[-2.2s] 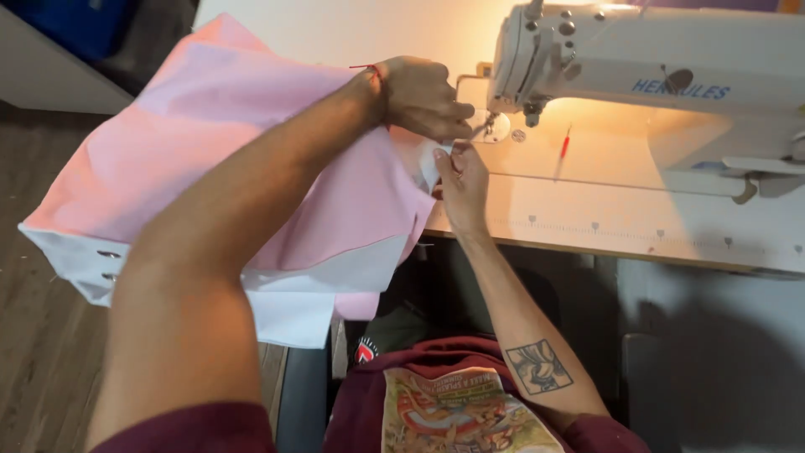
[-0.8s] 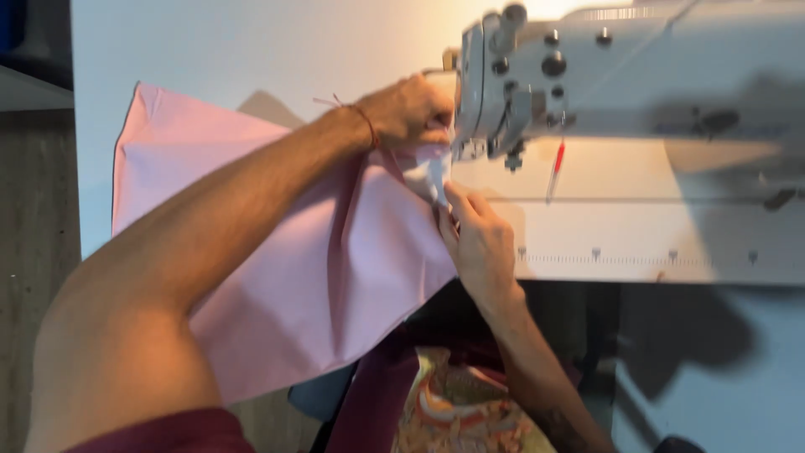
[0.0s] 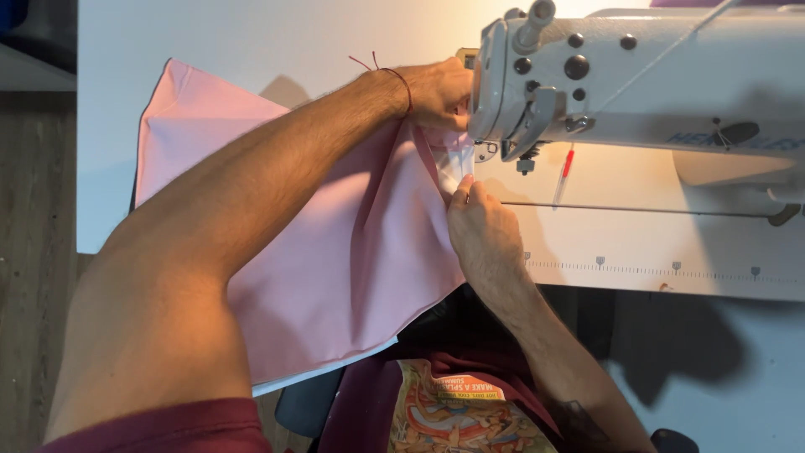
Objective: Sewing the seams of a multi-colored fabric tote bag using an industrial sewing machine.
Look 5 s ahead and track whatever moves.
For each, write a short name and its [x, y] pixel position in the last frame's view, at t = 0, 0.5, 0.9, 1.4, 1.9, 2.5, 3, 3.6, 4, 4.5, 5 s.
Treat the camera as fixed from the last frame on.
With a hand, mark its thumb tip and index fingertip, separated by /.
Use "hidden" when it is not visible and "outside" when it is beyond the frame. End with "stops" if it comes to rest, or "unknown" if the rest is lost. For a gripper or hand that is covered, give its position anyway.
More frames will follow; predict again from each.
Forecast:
pink, white and black fabric tote bag: [302, 226] [314, 221] [311, 219] [306, 213] [313, 213] [313, 216] [312, 225] [313, 216] stops
left hand: [475, 127]/[483, 113] [463, 103]/[477, 99] [464, 109]/[479, 102] [476, 109]/[488, 105] [474, 98]/[493, 86] [469, 114]/[493, 97] [481, 107]/[500, 92] [467, 102]/[472, 107] [472, 98]/[474, 93] [473, 100]/[475, 91] [477, 108]/[474, 101]
right hand: [470, 214]/[473, 178] [473, 214]/[479, 173] [466, 206]/[475, 177] [469, 221]/[477, 186] [543, 231]/[550, 199] [532, 219]/[536, 202] [534, 241]/[538, 229] [463, 202]/[467, 177] [469, 215]/[475, 176] [473, 215]/[478, 175] [475, 218]/[478, 175]

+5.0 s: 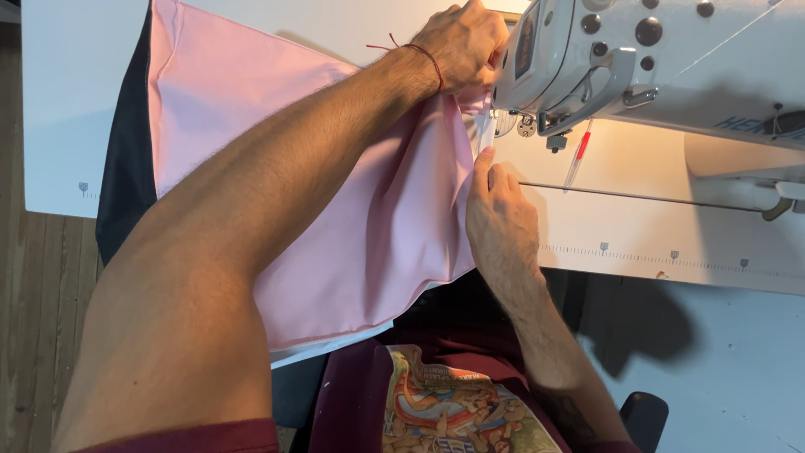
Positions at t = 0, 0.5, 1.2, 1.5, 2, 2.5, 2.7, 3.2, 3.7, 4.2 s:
left hand: [493, 77]/[490, 69] [492, 74]/[489, 66] [479, 95]/[503, 71] [489, 80]/[494, 61] [490, 76]/[494, 64] [497, 75]/[506, 54] [493, 74]/[504, 50] [492, 71]/[503, 51] [497, 72]/[502, 58] [489, 72]/[502, 44]
right hand: [483, 196]/[492, 151] [481, 195]/[490, 150] [478, 202]/[488, 160] [476, 196]/[489, 158] [479, 202]/[489, 156] [479, 200]/[492, 155] [479, 200]/[490, 156] [476, 196]/[493, 146] [754, 204]/[804, 186] [704, 224]/[739, 205]

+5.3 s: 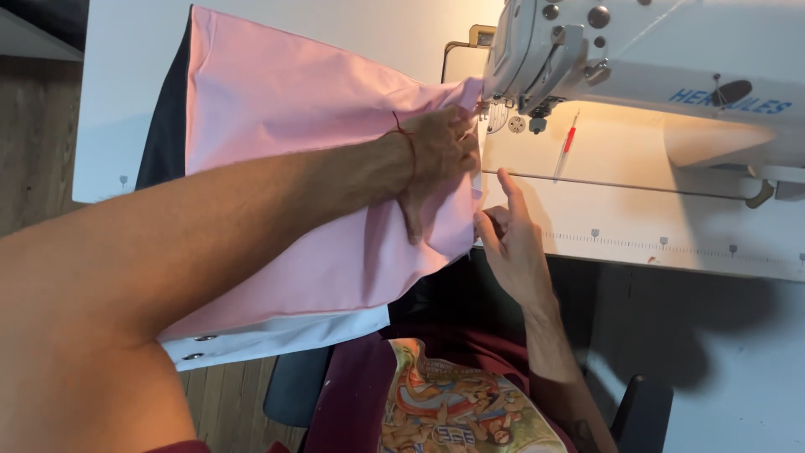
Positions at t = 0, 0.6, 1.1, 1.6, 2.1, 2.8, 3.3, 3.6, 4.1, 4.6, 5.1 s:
pink, white and black fabric tote bag: [321, 182] [308, 198] [302, 203] [303, 202] [314, 217] [314, 214] [316, 216] [317, 214] [316, 201] [316, 200] [317, 194]
left hand: [405, 234]/[463, 157] [442, 215]/[427, 205] [445, 226]/[442, 204] [449, 213]/[433, 206] [460, 209]/[453, 194] [469, 176]/[479, 144] [465, 188]/[471, 143] [468, 193]/[469, 143] [470, 188]/[476, 128] [462, 183]/[472, 140] [465, 177]/[477, 137]
right hand: [482, 216]/[504, 172] [459, 216]/[469, 221] [465, 228]/[475, 192] [471, 240]/[476, 195] [475, 239]/[474, 203] [478, 236]/[476, 202] [478, 233]/[477, 201] [476, 229]/[478, 196] [479, 220]/[479, 187] [483, 226]/[477, 184] [486, 221]/[478, 174]

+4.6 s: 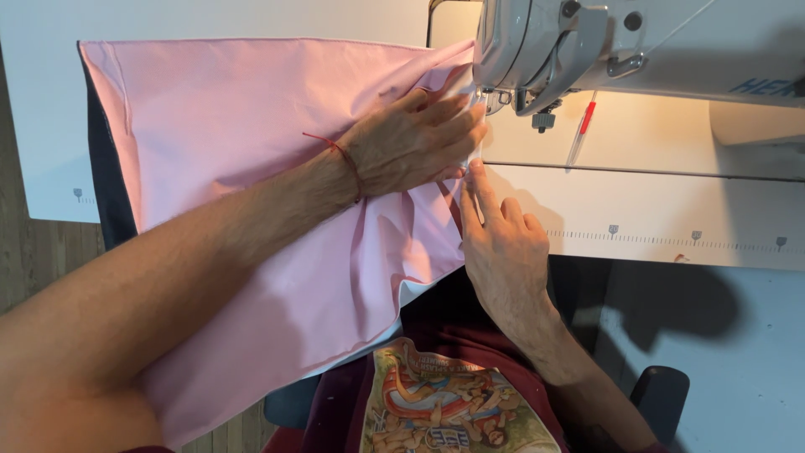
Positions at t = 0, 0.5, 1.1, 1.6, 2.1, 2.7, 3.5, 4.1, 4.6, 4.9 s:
pink, white and black fabric tote bag: [283, 211] [283, 203] [278, 181] [275, 171] [287, 196] [273, 220] [275, 195] [282, 183] [283, 174] [283, 165]
left hand: [455, 177]/[464, 125] [458, 169]/[472, 118] [460, 138]/[460, 80] [460, 113]/[449, 74] [451, 185]/[429, 150] [434, 166]/[432, 144] [449, 171]/[466, 100] [443, 154]/[471, 85] [440, 142]/[463, 76] [442, 120]/[465, 57]
right hand: [480, 227]/[471, 179] [483, 222]/[473, 168] [480, 192]/[473, 137] [471, 161]/[476, 112] [461, 206]/[500, 133] [482, 217]/[480, 181] [489, 223]/[477, 181] [493, 213]/[482, 168] [495, 204]/[480, 157] [492, 194]/[480, 143]

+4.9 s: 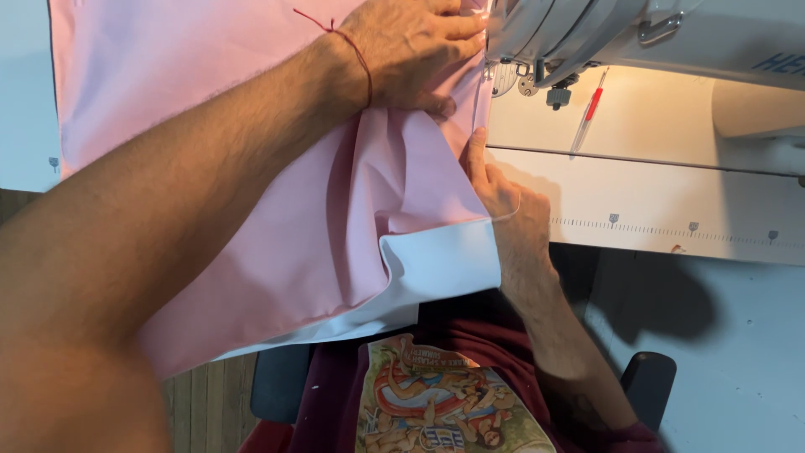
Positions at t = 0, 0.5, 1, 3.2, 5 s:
pink, white and black fabric tote bag: [274, 148] [276, 132] [272, 124] [258, 81] [254, 74]
right hand: [491, 187]/[481, 133] [465, 176]/[480, 105] [474, 160]/[478, 91] [493, 178]/[483, 130] [481, 153]/[486, 98]

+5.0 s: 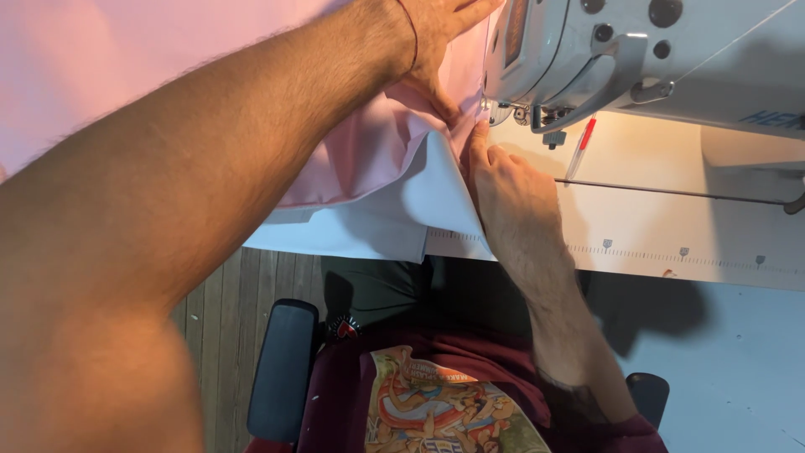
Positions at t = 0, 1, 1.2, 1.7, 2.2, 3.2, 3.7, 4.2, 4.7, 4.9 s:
pink, white and black fabric tote bag: [258, 94] [257, 98] [265, 105] [274, 111] [259, 108] [255, 78] [255, 87] [285, 104] stops
left hand: [424, 97]/[471, 33] [442, 190]/[476, 84] [453, 209]/[473, 88] [454, 174]/[485, 48] [443, 175]/[489, 47] [440, 118]/outside [453, 156]/[473, 83] [452, 301]/[430, 283] [435, 218]/[442, 173] [437, 208]/[447, 174]
right hand: [481, 178]/[487, 125] [472, 230]/[478, 187] [472, 221]/[494, 168] [478, 234]/[484, 181] [482, 225]/[480, 176] [475, 173]/[490, 125] [482, 182]/[488, 146] [470, 194]/[489, 183] [470, 201]/[479, 167] [468, 221]/[474, 166]

